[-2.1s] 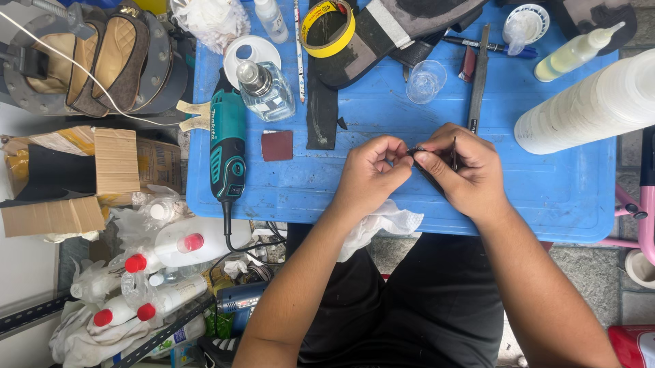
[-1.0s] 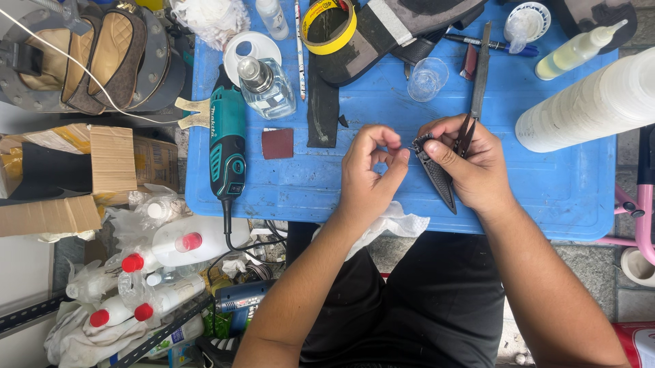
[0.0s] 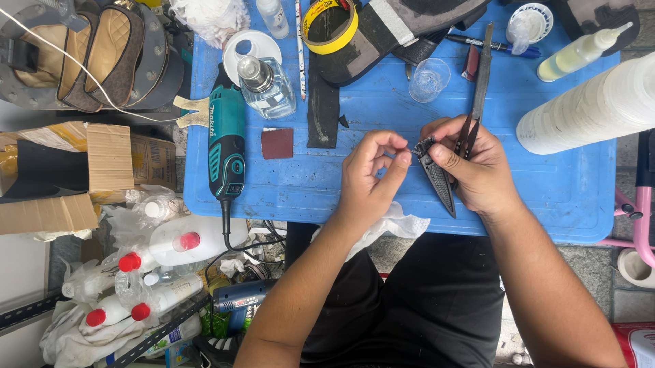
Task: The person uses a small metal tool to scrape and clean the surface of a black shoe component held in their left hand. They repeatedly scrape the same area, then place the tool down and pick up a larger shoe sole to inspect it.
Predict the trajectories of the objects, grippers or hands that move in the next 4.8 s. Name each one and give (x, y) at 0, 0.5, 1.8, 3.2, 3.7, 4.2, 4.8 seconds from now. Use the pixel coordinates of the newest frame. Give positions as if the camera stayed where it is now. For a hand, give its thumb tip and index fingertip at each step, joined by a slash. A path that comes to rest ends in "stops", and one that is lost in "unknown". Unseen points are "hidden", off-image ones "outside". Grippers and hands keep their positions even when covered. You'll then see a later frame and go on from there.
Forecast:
small black shoe piece: (436, 176) (430, 184) (394, 149) (396, 150) (392, 146) stops
small metal thread snips: (466, 140) (459, 145) (439, 164) (434, 160) (437, 163) (431, 157) (423, 158)
left hand: (408, 155)/(403, 143) (412, 161)/(406, 151) (412, 146)/(415, 136) (421, 154)/(411, 141) (419, 155)/(411, 133) (418, 153)/(411, 135) (415, 149)/(407, 133)
right hand: (432, 150)/(435, 137) (419, 165)/(423, 144) (432, 152)/(417, 155) (426, 144)/(415, 151) (425, 147)/(411, 150) (420, 147)/(411, 154) (421, 142)/(406, 144)

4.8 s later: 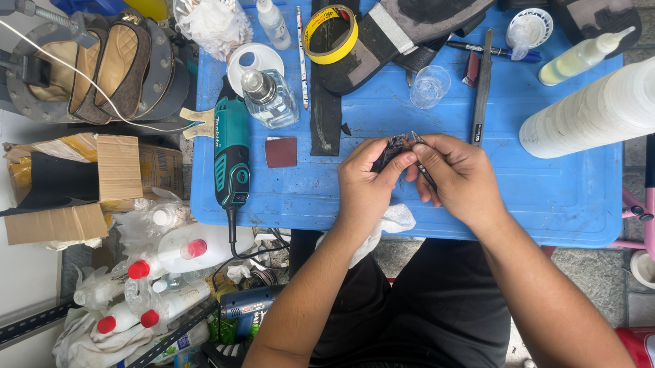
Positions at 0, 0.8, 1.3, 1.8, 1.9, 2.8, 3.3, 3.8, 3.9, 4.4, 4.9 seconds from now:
small metal thread snips: (423, 164) (417, 167) (436, 147) (434, 126) (441, 115) (434, 144) (424, 152) (430, 138) (427, 145) (421, 154) (413, 149)
left hand: (414, 155)/(406, 139) (409, 151)/(405, 140) (408, 151)/(402, 137) (414, 155)/(404, 142) (414, 154)/(405, 139) (399, 153)/(404, 132) (396, 154)/(406, 145) (416, 157)/(413, 161) (408, 154)/(409, 154) (399, 159)/(405, 154) (394, 150)/(400, 146)
right hand: (420, 148)/(406, 149) (419, 144)/(403, 144) (442, 128)/(429, 126) (409, 131)/(411, 129) (415, 118)/(415, 119) (433, 151)/(434, 145) (414, 159)/(405, 163) (424, 130)/(420, 135) (422, 134)/(417, 137) (412, 162)/(400, 165) (402, 152)/(396, 153)

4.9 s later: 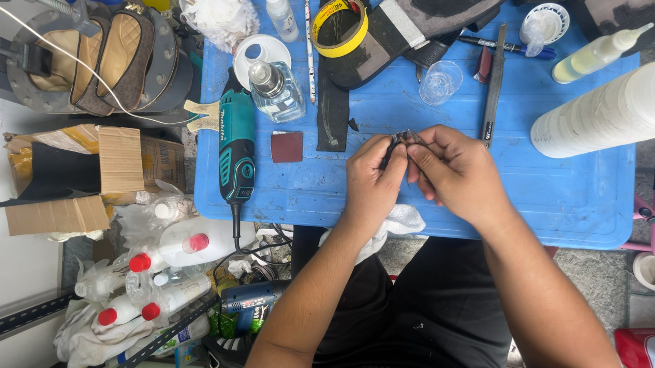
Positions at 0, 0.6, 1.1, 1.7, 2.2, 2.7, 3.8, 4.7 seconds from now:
small metal thread snips: (424, 146) (418, 154) (425, 134) (428, 153) (422, 147) (419, 146) (432, 154) (434, 158)
left hand: (403, 147)/(410, 142) (391, 147)/(410, 150) (415, 153)/(416, 155) (402, 152)/(411, 146) (404, 153)/(410, 140) (404, 145)/(404, 149) (392, 151)/(410, 155) (390, 149)/(412, 145)
right hand: (413, 149)/(406, 150) (415, 149)/(408, 147) (421, 138)/(418, 140) (417, 161)/(409, 150) (414, 155)/(404, 149) (415, 143)/(411, 138) (415, 160)/(402, 134) (417, 166)/(407, 133)

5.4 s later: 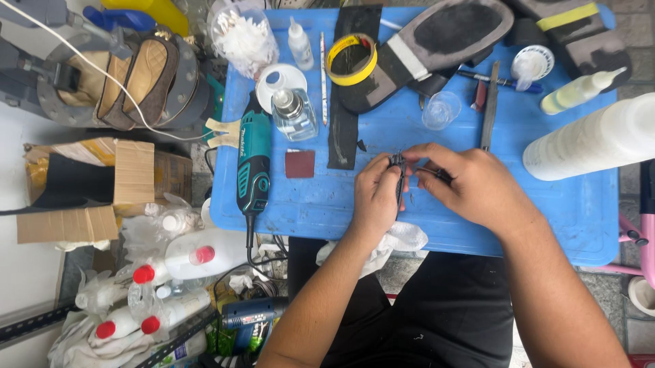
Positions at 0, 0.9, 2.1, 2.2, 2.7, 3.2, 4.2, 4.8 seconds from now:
small black shoe piece: (400, 177) (398, 176) (394, 158) stops
small metal thread snips: (434, 173) (436, 154) (436, 160) (436, 154) (437, 164) (439, 158) stops
left hand: (395, 166)/(410, 174) (391, 168)/(413, 163) (410, 157)/(412, 146) (411, 156)/(413, 152) (411, 159)/(413, 141) (415, 159)/(413, 138) (414, 157)/(416, 142) (419, 160)/(416, 141)
right hand: (418, 180)/(407, 153) (420, 159)/(414, 138) (416, 163)/(414, 146) (418, 157)/(416, 143) (423, 169)/(415, 153) (427, 166)/(419, 147) (425, 166)/(417, 147) (421, 169)/(412, 147)

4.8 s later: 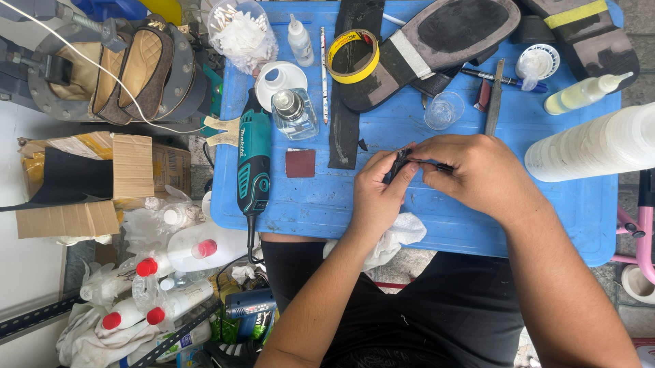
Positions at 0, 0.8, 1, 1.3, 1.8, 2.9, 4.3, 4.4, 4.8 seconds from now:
small metal thread snips: (434, 164) (424, 161) (429, 160) (449, 149) (435, 163) (437, 162) (450, 161) (441, 168) (441, 163)
left hand: (417, 166)/(415, 147) (407, 158)/(409, 151) (409, 160)/(411, 153) (413, 162)/(414, 148) (419, 171)/(415, 161) (422, 172)/(417, 160) (421, 170)/(418, 155) (421, 168)/(418, 158) (421, 171)/(419, 161)
right hand: (420, 175)/(411, 154) (412, 160)/(408, 143) (415, 163)/(412, 147) (430, 146)/(427, 134) (415, 172)/(404, 147) (422, 170)/(412, 149) (433, 169)/(423, 140) (429, 178)/(420, 149) (427, 173)/(417, 148)

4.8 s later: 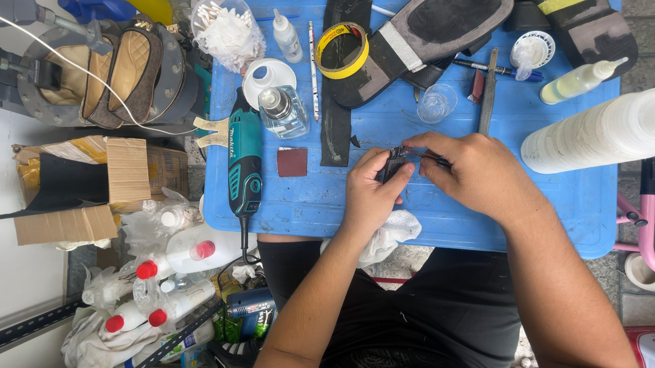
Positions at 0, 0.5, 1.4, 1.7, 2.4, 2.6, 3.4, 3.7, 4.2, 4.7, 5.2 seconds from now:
small metal thread snips: (434, 158) (432, 161) (432, 162) (427, 160) (422, 165) (422, 163) (441, 162) (438, 165) (430, 159) (428, 159) hidden
left hand: (414, 167)/(411, 157) (413, 166)/(411, 158) (412, 164)/(411, 155) (413, 165)/(411, 153) (405, 162)/(407, 154) (406, 161)/(406, 152) (384, 153)/(409, 141) (388, 158)/(409, 143) (394, 159)/(410, 143) (394, 157)/(415, 165) (392, 155)/(410, 143)
right hand: (420, 169)/(409, 144) (421, 171)/(413, 144) (421, 173)/(413, 145) (421, 171)/(413, 146) (405, 166)/(403, 145) (406, 163)/(405, 142) (423, 167)/(419, 146) (422, 173)/(415, 146) (415, 164)/(405, 139) (415, 165)/(405, 141) (401, 164)/(394, 139)

